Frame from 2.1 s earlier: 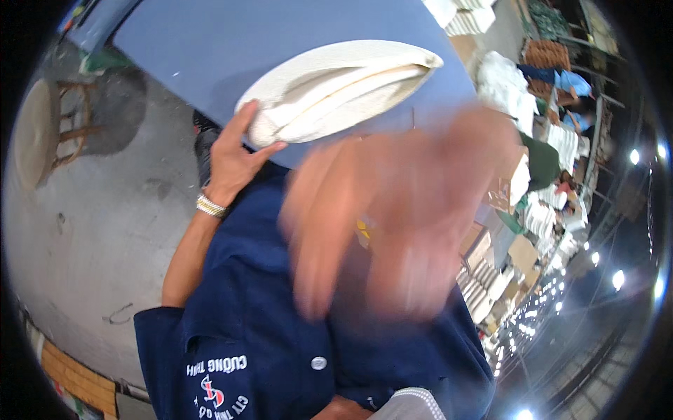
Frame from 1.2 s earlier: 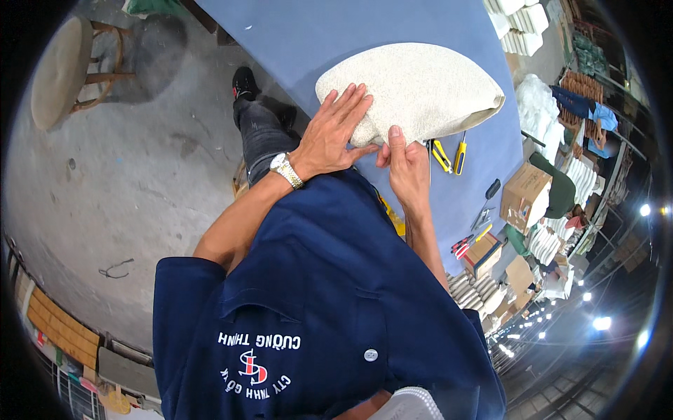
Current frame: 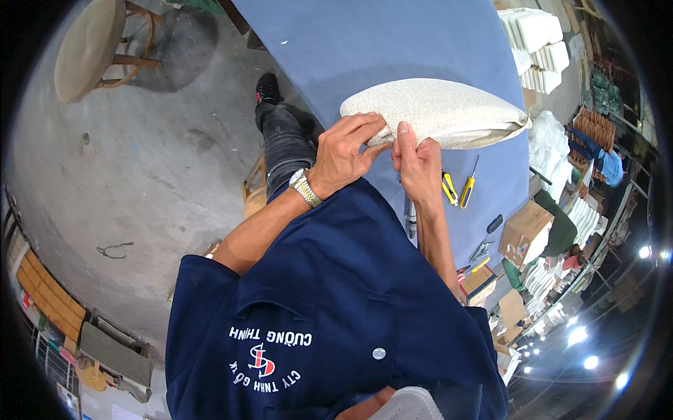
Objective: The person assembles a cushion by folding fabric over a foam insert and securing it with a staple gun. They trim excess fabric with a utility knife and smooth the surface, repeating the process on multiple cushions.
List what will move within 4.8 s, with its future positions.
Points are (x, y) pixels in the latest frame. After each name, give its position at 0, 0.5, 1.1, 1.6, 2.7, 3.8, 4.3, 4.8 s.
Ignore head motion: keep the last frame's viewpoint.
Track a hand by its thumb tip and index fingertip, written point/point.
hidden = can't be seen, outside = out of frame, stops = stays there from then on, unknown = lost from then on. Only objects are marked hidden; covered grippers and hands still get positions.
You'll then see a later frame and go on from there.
cream fabric-covered cushion: (433, 113) (438, 112) (447, 99) (448, 108) (443, 120) (442, 122) (447, 113) (453, 110)
silver pneumatic staple gun: (410, 215) (410, 215) (410, 215) (410, 215) (425, 192) (406, 188) (404, 173) (429, 194)
left hand: (383, 146)/(383, 122) (387, 140)/(395, 111) (386, 125)/(368, 82) (383, 130)/(375, 90) (378, 141)/(385, 104) (361, 149)/(386, 109) (359, 143)/(382, 100) (376, 127)/(384, 87)
right hand: (400, 123)/(394, 161) (401, 128)/(393, 159) (383, 111)/(373, 113) (386, 131)/(372, 136) (400, 195)/(407, 184) (383, 196)/(391, 177) (376, 186)/(387, 164) (406, 189)/(416, 182)

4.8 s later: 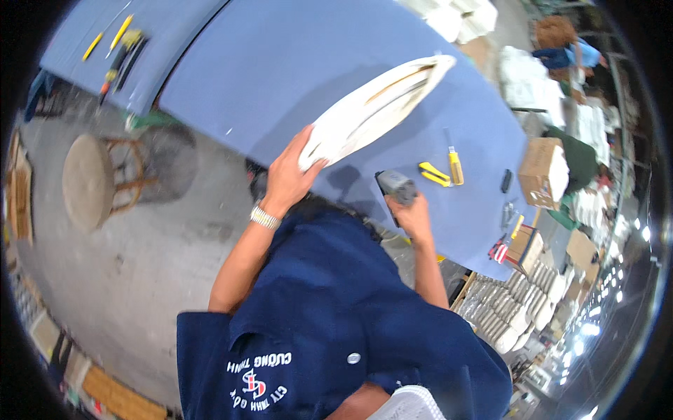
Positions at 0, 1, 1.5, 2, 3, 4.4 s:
cream fabric-covered cushion: (375, 108) (369, 132) (375, 131) (369, 144) (346, 180) (360, 157)
silver pneumatic staple gun: (396, 191) (442, 198) (442, 198) (442, 198) (442, 198) (484, 201)
left hand: (322, 161)/(309, 126) (324, 192)/(328, 155) (323, 189)/(329, 152) (289, 199)/(292, 157) (408, 173)/(408, 145) (405, 177)/(404, 145)
right hand: (387, 197)/(396, 186) (442, 108)/(440, 112) (442, 115)/(442, 116) (435, 117)/(423, 129) (405, 172)/(397, 163) (421, 221)/(425, 216)

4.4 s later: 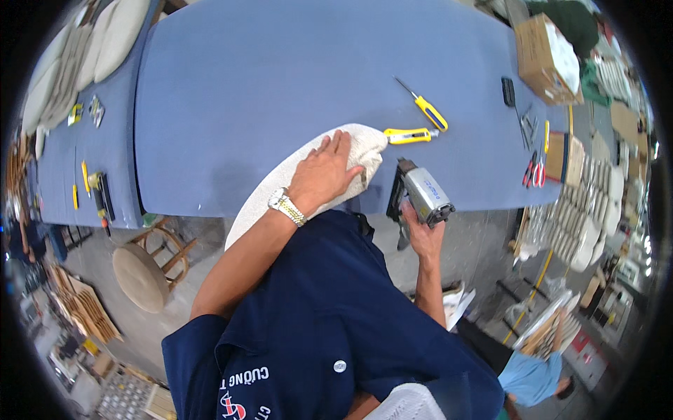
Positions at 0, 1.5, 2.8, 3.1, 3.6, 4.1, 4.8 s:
cream fabric-covered cushion: (300, 176) (293, 175) (291, 182) (288, 182) (285, 188) (298, 177) (293, 180)
silver pneumatic staple gun: (422, 193) (378, 186) (374, 197) (367, 194) (361, 208) (366, 202) (353, 197)
left hand: (359, 169)/(343, 133) (332, 176)/(336, 132) (329, 190)/(320, 146) (329, 192)/(325, 148) (332, 190)/(323, 148) (325, 185)/(326, 143) (331, 193)/(335, 146)
right hand: (401, 205)/(410, 191) (361, 218)/(369, 199) (358, 222)/(364, 206) (360, 224)/(365, 201) (361, 222)/(363, 207) (351, 227)/(359, 203) (351, 228)/(356, 204)

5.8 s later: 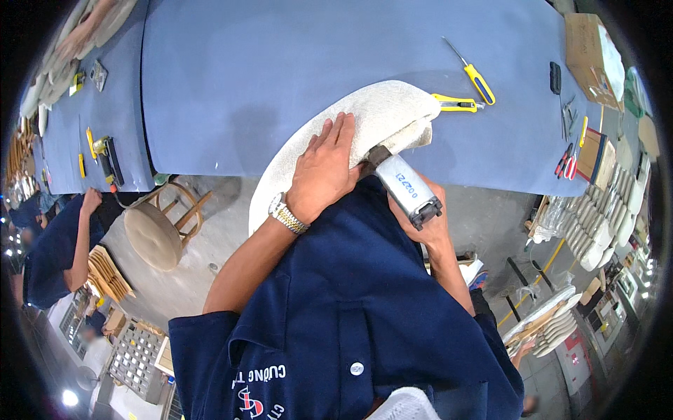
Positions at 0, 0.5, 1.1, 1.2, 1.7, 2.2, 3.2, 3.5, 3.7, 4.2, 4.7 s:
cream fabric-covered cushion: (331, 142) (331, 145) (330, 144) (329, 144) (324, 140) (345, 145) (360, 135) stops
silver pneumatic staple gun: (405, 187) (401, 191) (396, 194) (395, 194) (385, 162) (415, 137) (417, 185) (415, 183) (412, 181) (408, 185) (397, 185)
left hand: (354, 163)/(348, 112) (351, 162)/(347, 113) (349, 160)/(348, 113) (349, 160)/(348, 115) (331, 158)/(328, 116) (366, 114)/(358, 83) (365, 165)/(353, 113) (365, 163)/(354, 111) (366, 165)/(350, 114) (364, 163)/(352, 112) (354, 165)/(355, 118)
right hand: (388, 201)/(396, 184) (385, 207)/(392, 186) (383, 203)/(387, 189) (382, 202)/(387, 187) (374, 178)/(381, 157) (399, 157)/(417, 140) (401, 203)/(408, 180) (397, 198)/(402, 176) (393, 200)/(399, 178) (390, 199)/(395, 176) (387, 209)/(398, 177)

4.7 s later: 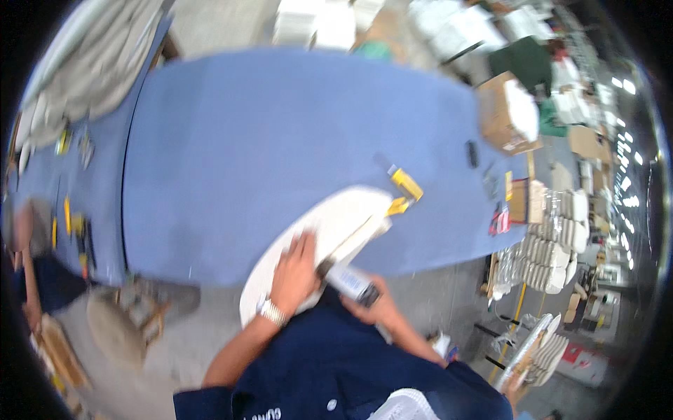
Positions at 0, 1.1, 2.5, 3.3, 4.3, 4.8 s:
cream fabric-covered cushion: (316, 244) (302, 238) (307, 242) (307, 242) (312, 251) (305, 245)
silver pneumatic staple gun: (349, 282) (354, 253) (331, 285) (322, 293) (310, 303) (308, 311)
left hand: (312, 270)/(309, 232) (253, 406)/(298, 380) (294, 265)/(295, 221) (288, 266)/(293, 222) (289, 263)/(297, 221) (277, 236)/(280, 223)
right hand: (344, 303)/(349, 275) (336, 265)/(346, 257) (315, 288)/(325, 270) (307, 302)/(318, 275) (299, 310)/(315, 287) (298, 321)/(318, 299)

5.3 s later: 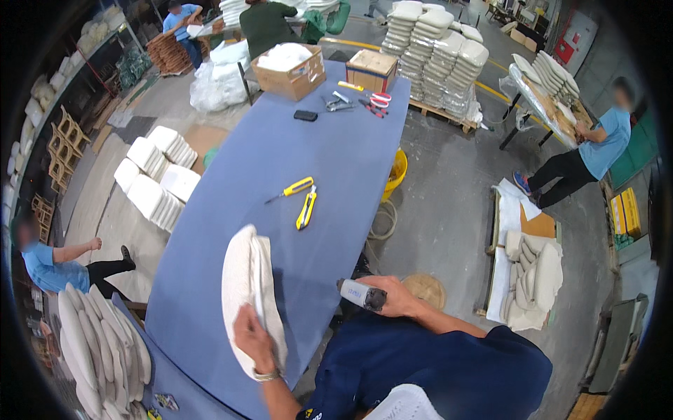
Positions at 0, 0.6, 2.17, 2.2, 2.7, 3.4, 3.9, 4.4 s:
silver pneumatic staple gun: (361, 294) (419, 206) (451, 157) (452, 158) (472, 107) (469, 147) (423, 142) (369, 215)
strip of metal staples: hidden hidden (332, 110) (333, 110) (398, 72) (441, 114) (414, 131) hidden
left hand: (252, 312)/(249, 306) (281, 196)/(267, 192) (340, 113)/(328, 112) (339, 112)/(329, 112) (393, 86)/(391, 73) (429, 124)/(426, 119) (410, 151)/(405, 137) (308, 248)/(301, 245)
right hand: (365, 305)/(355, 283) (422, 215)/(414, 194) (445, 163)/(449, 156) (445, 164)/(449, 156) (465, 112)/(461, 112) (489, 137)/(474, 134) (443, 137)/(420, 127) (388, 188)/(363, 191)

